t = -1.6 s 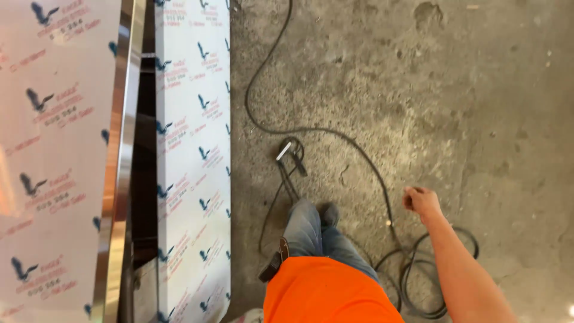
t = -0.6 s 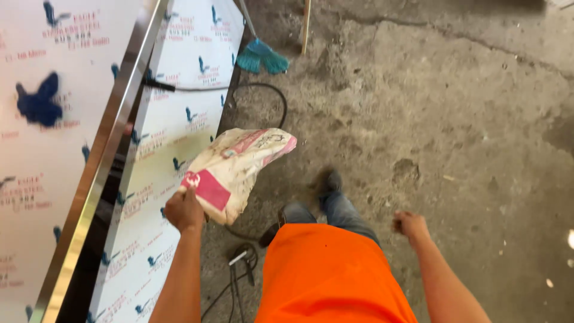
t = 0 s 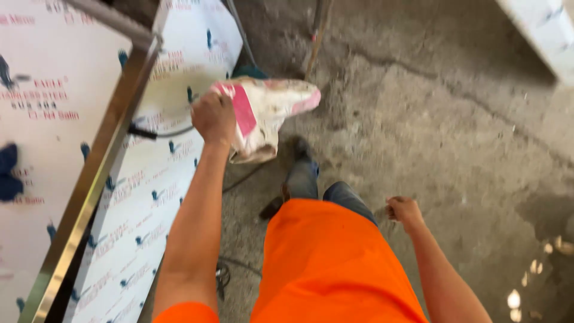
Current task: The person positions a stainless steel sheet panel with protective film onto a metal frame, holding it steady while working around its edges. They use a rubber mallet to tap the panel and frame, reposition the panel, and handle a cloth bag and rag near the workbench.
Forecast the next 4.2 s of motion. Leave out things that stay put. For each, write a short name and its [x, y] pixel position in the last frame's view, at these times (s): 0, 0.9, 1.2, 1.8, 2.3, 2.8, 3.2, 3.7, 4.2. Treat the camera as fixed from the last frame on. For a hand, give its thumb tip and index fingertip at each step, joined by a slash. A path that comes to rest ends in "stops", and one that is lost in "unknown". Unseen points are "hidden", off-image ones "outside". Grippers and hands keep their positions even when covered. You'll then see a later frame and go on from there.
white and pink woven sack: [260, 112] [307, 101] [321, 100] [309, 44] [299, 36] [293, 32] [285, 42] stops
left hand: [222, 95]/[220, 102] [324, 75]/[316, 84] [286, 111]/[284, 123] [243, 28]/[244, 32] [267, 45]/[268, 48] [271, 64]/[268, 70] [300, 169]/[302, 176] [332, 275]/[339, 276] [214, 304]/[221, 299]
right hand: [390, 195]/[388, 202] [311, 36]/[319, 39] [330, 28]/[343, 31] outside outside outside [339, 57]/[344, 57] [265, 109]/[274, 108] [157, 240]/[163, 238]

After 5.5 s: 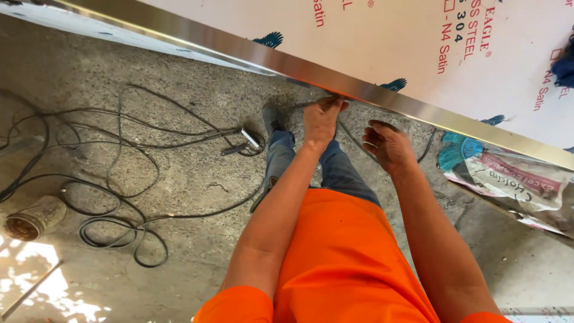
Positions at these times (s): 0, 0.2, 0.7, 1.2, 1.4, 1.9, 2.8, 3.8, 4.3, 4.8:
long film-covered stainless steel panel: [404, 49] [404, 49] [404, 49] [404, 49] [404, 49] [404, 49] [404, 49] outside outside outside
left hand: [339, 100]/[343, 100] [341, 97]/[345, 99] [331, 97]/[333, 99] [302, 114]/[302, 115] [259, 147]/[254, 146] [198, 197]/[202, 196] outside outside unknown
right hand: [377, 125]/[372, 121] [380, 126]/[374, 124] [425, 143]/[414, 140] [537, 99]/[529, 95] [479, 82]/[478, 79] outside outside outside/[187, 10] outside/[113, 13] [139, 7]/[159, 40]

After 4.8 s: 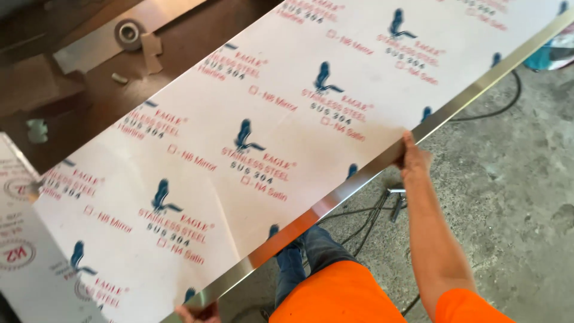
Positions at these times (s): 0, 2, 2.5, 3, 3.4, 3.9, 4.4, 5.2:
long film-covered stainless steel panel: [287, 126] [327, 80] [361, 57] [389, 38] [408, 25] [390, 27] [392, 3] [325, 49]
left hand: [178, 319]/[186, 304] [277, 211]/[299, 218] unknown
right hand: [406, 132]/[409, 142] [385, 133]/[392, 148] [470, 111]/[459, 121] outside outside outside outside outside

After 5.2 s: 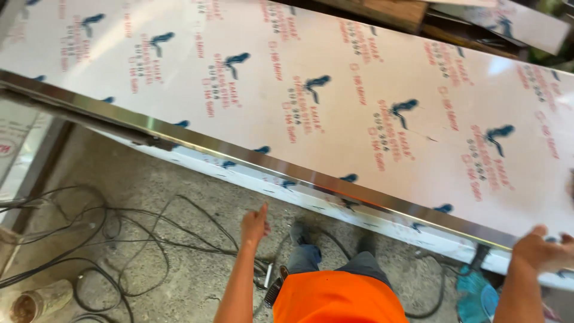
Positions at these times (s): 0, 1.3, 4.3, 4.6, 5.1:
long film-covered stainless steel panel: [332, 112] [243, 79] [163, 44] [111, 31] [66, 9]
black rubber mallet with yellow handle: hidden hidden hidden [80, 2] [133, 29]
left hand: [264, 205]/[265, 222] [139, 67]/[123, 58] [170, 47]/[163, 35] [100, 44]/[90, 33] [72, 28]/[51, 18]
right hand: [540, 233]/[555, 235] [271, 73]/[303, 78] unknown

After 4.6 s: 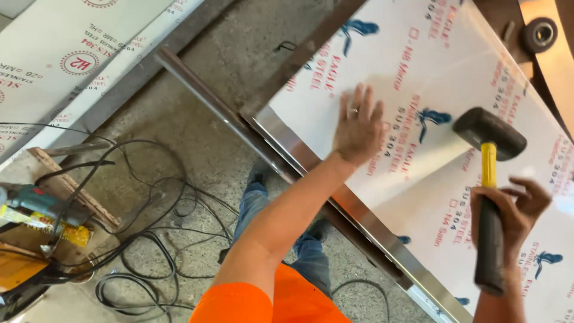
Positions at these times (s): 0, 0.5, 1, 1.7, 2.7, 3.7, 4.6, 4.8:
long film-covered stainless steel panel: [435, 148] [431, 120] [446, 138] [445, 127] [447, 128] [437, 124] [436, 125] [434, 119]
black rubber mallet with yellow handle: [489, 166] [470, 175] [456, 109] outside [416, 12] [430, 31] [376, 71] [384, 51]
left hand: [385, 126]/[382, 103] [375, 95]/[351, 55] [372, 117]/[374, 80] [364, 116]/[367, 80] [367, 116]/[368, 77] [386, 123]/[385, 82] [385, 125]/[378, 95] [386, 124]/[384, 86]
right hand: [477, 189]/[488, 188] [476, 200]/[453, 185] [433, 145]/[437, 153] [440, 10]/[450, 23] [413, 57]/[429, 63] [433, 69]/[430, 97] [400, 90]/[403, 98] [398, 86]/[408, 103]

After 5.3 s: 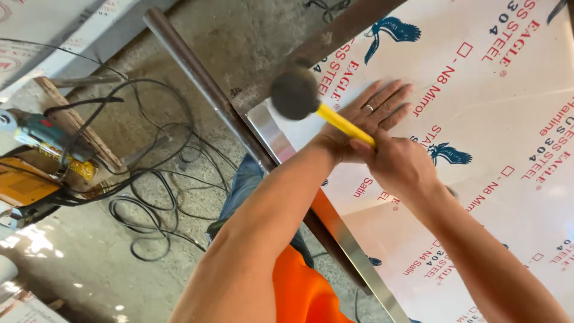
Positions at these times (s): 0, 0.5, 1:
long film-covered stainless steel panel: [448, 166] [441, 194] [444, 184]
black rubber mallet with yellow handle: [327, 113] [454, 126] [430, 175]
left hand: [391, 138]/[406, 101] [393, 149]/[408, 103] [399, 116]/[430, 69]
right hand: [361, 144]/[374, 143] [418, 169]/[394, 188] [408, 198]/[378, 214]

